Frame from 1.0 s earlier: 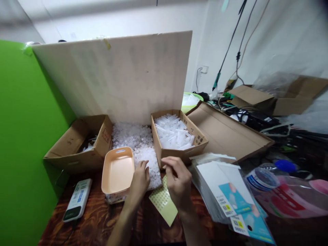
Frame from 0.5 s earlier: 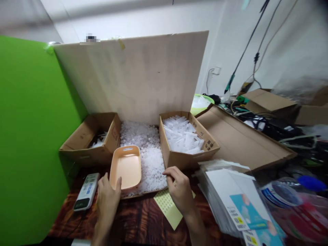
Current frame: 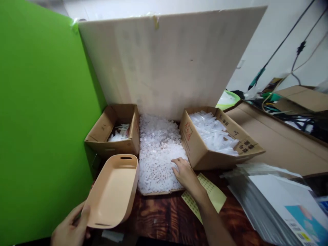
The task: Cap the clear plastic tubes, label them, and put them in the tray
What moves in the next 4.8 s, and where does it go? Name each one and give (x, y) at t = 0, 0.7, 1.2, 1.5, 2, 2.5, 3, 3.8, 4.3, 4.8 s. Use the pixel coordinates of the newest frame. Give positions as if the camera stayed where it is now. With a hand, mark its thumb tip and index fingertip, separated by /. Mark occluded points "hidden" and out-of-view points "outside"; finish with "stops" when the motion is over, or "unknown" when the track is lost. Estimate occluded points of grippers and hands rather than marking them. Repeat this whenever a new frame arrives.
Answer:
peach plastic tray: (113, 191) (111, 183) (109, 175) stops
clear plastic tube: hidden hidden hidden hidden (169, 127) (170, 133) (177, 139) (157, 125) (149, 124) (145, 127)
right hand: (175, 167)/(170, 163) (173, 159)/(169, 161) (153, 149)/(154, 145) (162, 143)/(161, 143) (189, 126)/(184, 130) (183, 131)/(184, 133) (189, 133)/(190, 142) (195, 107)/(197, 111) unknown

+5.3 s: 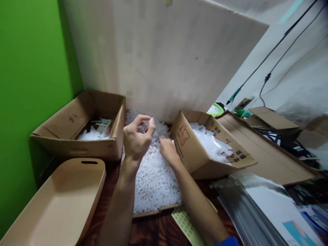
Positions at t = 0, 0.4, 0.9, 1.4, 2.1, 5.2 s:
yellow sticker sheet: (186, 222) (186, 222) (186, 222) (186, 222) (186, 222) (179, 192)
clear plastic tube: (146, 126) (156, 131) (170, 135) (174, 138) (176, 135) (280, 160)
small clear plastic cap: hidden (164, 131) (182, 131) (182, 137) (185, 133) hidden
left hand: (153, 120)/(152, 122) (163, 127)/(163, 128) (173, 137)/(173, 132) (178, 141)/(180, 128) (180, 139)/(178, 129) (197, 183)/(194, 169)
right hand: (158, 145)/(159, 144) (163, 131)/(162, 132) (182, 133)/(183, 126) (182, 129)/(181, 143) (183, 136)/(183, 131) (255, 162)/(248, 155)

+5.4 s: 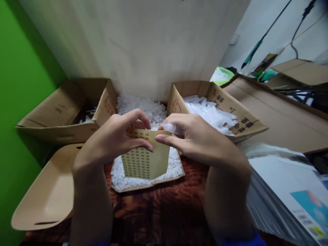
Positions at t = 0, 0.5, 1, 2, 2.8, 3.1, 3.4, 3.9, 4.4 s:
yellow sticker sheet: (146, 156) (148, 122) (150, 123) (151, 123) (152, 124) (153, 126) (144, 130) stops
clear plastic tube: (169, 128) (179, 112) (176, 114) (174, 115) (175, 115) (177, 110) (187, 98) (169, 106) (166, 108)
left hand: (160, 146)/(148, 132) (152, 106)/(151, 98) (151, 107)/(151, 101) (151, 107)/(150, 103) (150, 110)/(149, 109) (149, 109)/(149, 111) (146, 108)/(146, 111) (160, 111)/(159, 112) (158, 110)/(158, 110)
right hand: (152, 136)/(166, 140) (152, 111)/(151, 113) (155, 108)/(147, 110) (156, 110)/(146, 112) (156, 111)/(148, 114) (154, 109)/(150, 111) (182, 81)/(174, 96) (177, 77)/(166, 104) (170, 86)/(164, 106)

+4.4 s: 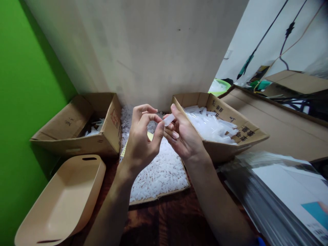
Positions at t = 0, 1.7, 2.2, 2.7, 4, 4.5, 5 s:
clear plastic tube: (169, 120) hidden (77, 200) stops
clear plastic tube: hidden hidden hidden hidden (152, 120) (158, 122) (165, 112)

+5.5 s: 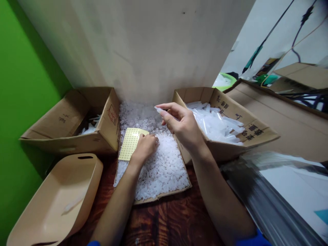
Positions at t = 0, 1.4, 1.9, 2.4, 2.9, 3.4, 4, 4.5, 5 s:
yellow sticker sheet: (131, 143) (131, 143) (131, 143) (131, 143) (131, 143) (139, 146) (140, 150) (148, 132) (149, 132)
clear plastic tube: (164, 113) (164, 121) (166, 122) (165, 123) (162, 120) (166, 114) (160, 121) (166, 122) (170, 122)
left hand: (156, 143)/(157, 146) (150, 118)/(154, 118) (151, 117)/(152, 133) (156, 124)/(154, 131) (150, 124)/(150, 117) (134, 134)/(134, 129) (136, 133)/(139, 133) (150, 124)/(150, 114) (152, 122)/(150, 120)
right hand: (159, 112)/(155, 109) (156, 123)/(156, 119) (156, 118)/(160, 122) (154, 121)/(162, 127) (155, 114)/(162, 121) (158, 118)/(157, 119) (155, 126)/(152, 126) (153, 125)/(153, 128) (155, 123)/(151, 124)

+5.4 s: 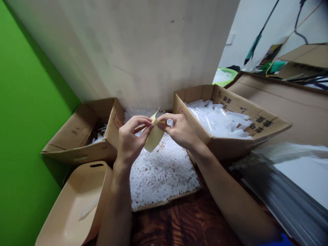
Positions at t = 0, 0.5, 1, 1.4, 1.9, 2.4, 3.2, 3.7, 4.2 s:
yellow sticker sheet: (153, 134) (155, 134) (152, 132) (153, 133) (155, 133) (156, 134) (152, 118) (153, 118) (154, 125)
left hand: (154, 126)/(152, 126) (153, 127)/(152, 126) (153, 125)/(153, 123) (152, 125)/(155, 124) (151, 126)/(154, 127) (152, 126)/(154, 126) (162, 130)/(169, 128) (163, 132)/(169, 130) (164, 131)/(167, 128)
right hand: (157, 124)/(153, 126) (158, 125)/(152, 126) (156, 124)/(154, 125) (157, 123)/(154, 127) (159, 124)/(154, 130) (159, 124)/(154, 128) (162, 129)/(153, 129) (162, 129)/(162, 134) (163, 128)/(162, 134)

